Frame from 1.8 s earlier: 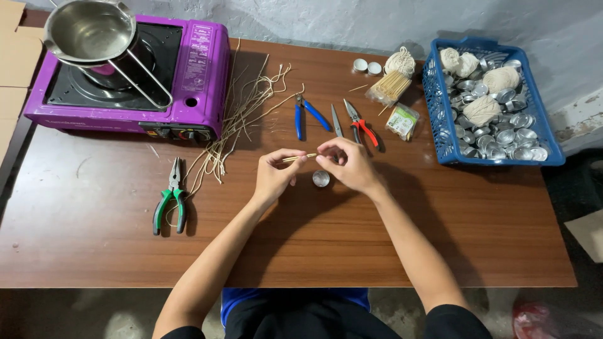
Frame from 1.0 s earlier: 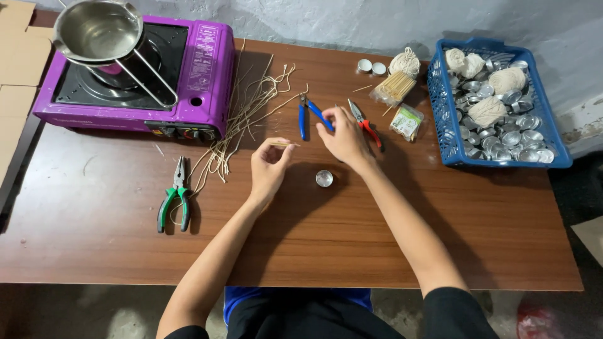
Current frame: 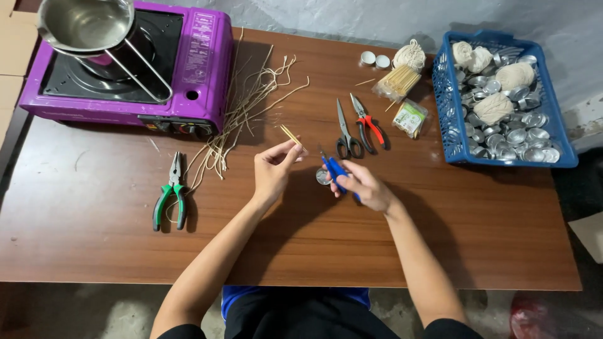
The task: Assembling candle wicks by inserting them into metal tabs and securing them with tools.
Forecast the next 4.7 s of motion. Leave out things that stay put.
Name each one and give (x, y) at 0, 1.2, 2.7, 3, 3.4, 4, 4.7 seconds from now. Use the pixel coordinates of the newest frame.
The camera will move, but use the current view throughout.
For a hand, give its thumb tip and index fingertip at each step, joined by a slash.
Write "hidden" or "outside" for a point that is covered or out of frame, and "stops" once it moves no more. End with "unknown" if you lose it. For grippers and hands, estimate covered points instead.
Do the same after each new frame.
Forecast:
pair of wooden toothpicks: (292, 137) (299, 142) (296, 140) (293, 139) (284, 136) (278, 133) (284, 132)
blue-handled cutters: (336, 172) (331, 172) (324, 168) (322, 168) (334, 151) (315, 101) (311, 93)
left hand: (302, 147)/(299, 138) (309, 150)/(305, 142) (304, 148)/(302, 142) (302, 147)/(300, 141) (294, 143)/(294, 135) (289, 140)/(287, 131) (291, 142)/(292, 133)
right hand: (338, 178)/(326, 173) (333, 176)/(329, 186) (321, 176)/(324, 160) (319, 175)/(322, 159) (330, 158)/(337, 142) (310, 111)/(329, 95) (297, 106)/(329, 87)

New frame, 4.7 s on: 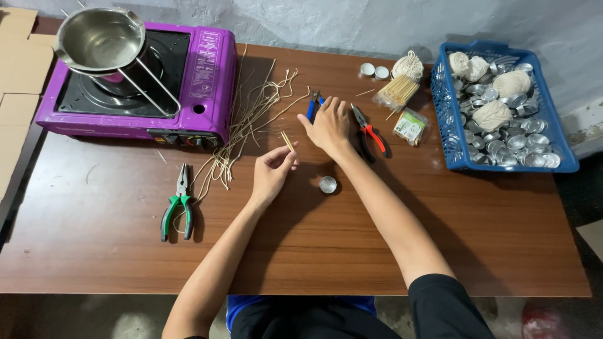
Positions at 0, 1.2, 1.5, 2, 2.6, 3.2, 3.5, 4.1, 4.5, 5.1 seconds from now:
pair of wooden toothpicks: (288, 143) (322, 173) (320, 168) stops
black-handled scissors: (347, 145) (347, 145) (347, 145) (347, 145) (347, 145) (347, 146) (347, 144) (362, 147) (348, 164) (316, 189)
length of waxed wick string: hidden hidden hidden hidden hidden (250, 159) (251, 155) (263, 150) (271, 147) (306, 165)
left hand: (295, 153)/(296, 144) (314, 181)/(302, 177) (223, 179)/(229, 172) (222, 180)/(223, 179) (228, 169)/(222, 168) (239, 171)/(235, 170) (242, 172)/(242, 158) (249, 148)/(241, 148) (264, 152)/(261, 149) (298, 164)/(297, 164)
right hand: (300, 118)/(331, 100) (329, 170)/(330, 168) (332, 165)/(331, 161) (363, 150)/(372, 143) (360, 153)/(369, 144) (347, 161)/(352, 146) (350, 160)/(354, 150) (365, 161)/(368, 147) (342, 187)/(342, 164) (308, 207)/(311, 202)

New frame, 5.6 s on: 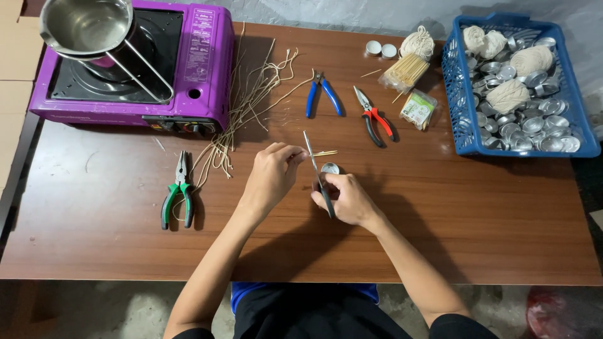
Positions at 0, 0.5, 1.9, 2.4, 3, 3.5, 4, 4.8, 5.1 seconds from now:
pair of wooden toothpicks: (325, 153) (325, 153) (325, 153) (325, 153) (323, 152) (319, 140) (332, 147) (333, 158) (333, 159)
black-handled scissors: (318, 179) (323, 174) (358, 154) (361, 152) (361, 151) (360, 145) stops
short wick piece: hidden (325, 147) (343, 131) (343, 131) (343, 131) (345, 129) (343, 144) (335, 154) (335, 155)
left hand: (304, 154)/(303, 154) (312, 150)/(311, 149) (246, 150)/(240, 143) (293, 156)/(287, 152) (313, 158)/(309, 152) (308, 149)/(306, 144) (318, 156)/(318, 151) (321, 161)/(322, 158) (320, 160)/(321, 158)
right hand: (310, 194)/(320, 196) (318, 191)/(325, 193) (368, 170)/(371, 150) (370, 164)/(371, 149) (374, 162)/(374, 147) (351, 129)/(351, 130) (346, 142)/(344, 135) (339, 156)/(339, 150) (341, 155)/(341, 152)

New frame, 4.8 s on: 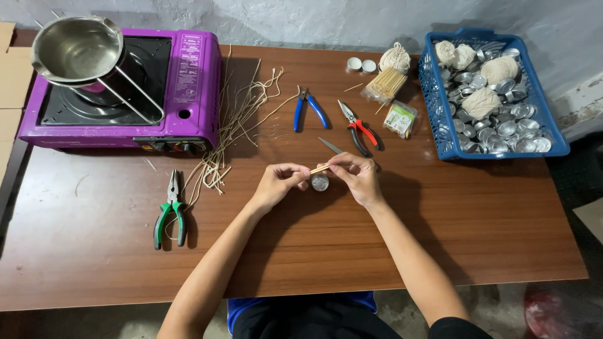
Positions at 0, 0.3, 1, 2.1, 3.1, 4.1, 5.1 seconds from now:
short wick piece: (321, 166) (321, 166) (314, 172) (308, 174) (317, 175) stops
right hand: (325, 167)/(326, 161) (328, 166)/(328, 163) (319, 171)/(316, 169) (314, 179)/(313, 172) (319, 170)/(315, 169) (317, 170)/(313, 168) (317, 176)/(313, 170)

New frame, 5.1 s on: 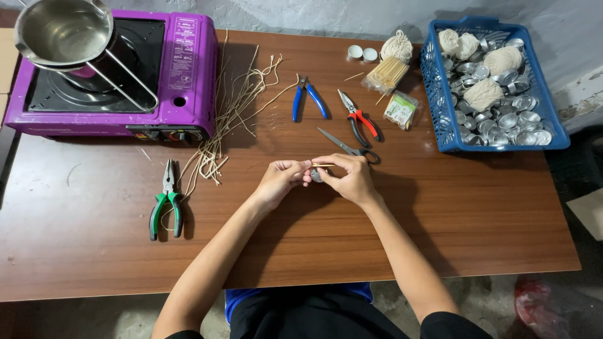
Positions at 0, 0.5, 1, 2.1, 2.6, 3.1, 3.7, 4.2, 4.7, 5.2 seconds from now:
right hand: (317, 168)/(313, 162) (317, 168)/(315, 162) (319, 163)/(315, 161) (320, 161)/(317, 160) (323, 160)/(321, 158) (324, 161)/(320, 159) (323, 166)/(321, 165) (325, 167)/(321, 166) (324, 164)/(320, 163) (330, 170)/(327, 167)

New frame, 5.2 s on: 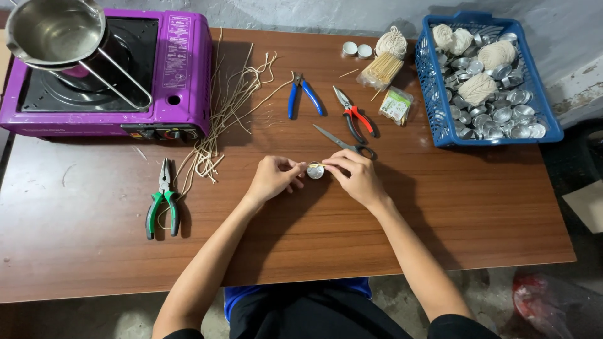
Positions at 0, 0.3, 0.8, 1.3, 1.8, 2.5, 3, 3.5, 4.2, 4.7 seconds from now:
pair of wooden toothpicks: (316, 165) (316, 167) (317, 168) (318, 168) (318, 167) (317, 168) (316, 169) (326, 164) (436, 167) (436, 168)
aluminium tealight cup: (315, 170) (315, 170) (315, 170) (315, 170) (315, 170) (315, 170) (315, 170) (325, 166) (434, 170) (436, 170)
short wick piece: (315, 167) (315, 169) (315, 169) (316, 170) (316, 169) (315, 169) (315, 170) (325, 165) (435, 168) (436, 169)
left hand: (307, 167)/(303, 172) (303, 171)/(300, 175) (302, 170)/(301, 178) (301, 170)/(301, 178) (300, 170)/(300, 177) (300, 170)/(300, 176) (294, 166)/(287, 172) (296, 167)/(291, 176) (313, 174)/(310, 170) (307, 177)/(306, 172)
right hand: (325, 166)/(323, 163) (326, 168)/(323, 165) (326, 169)/(325, 166) (327, 170)/(326, 166) (328, 171)/(327, 166) (329, 173)/(328, 161) (316, 185)/(319, 160) (324, 179)/(326, 159) (430, 181)/(437, 162) (432, 183)/(437, 163)

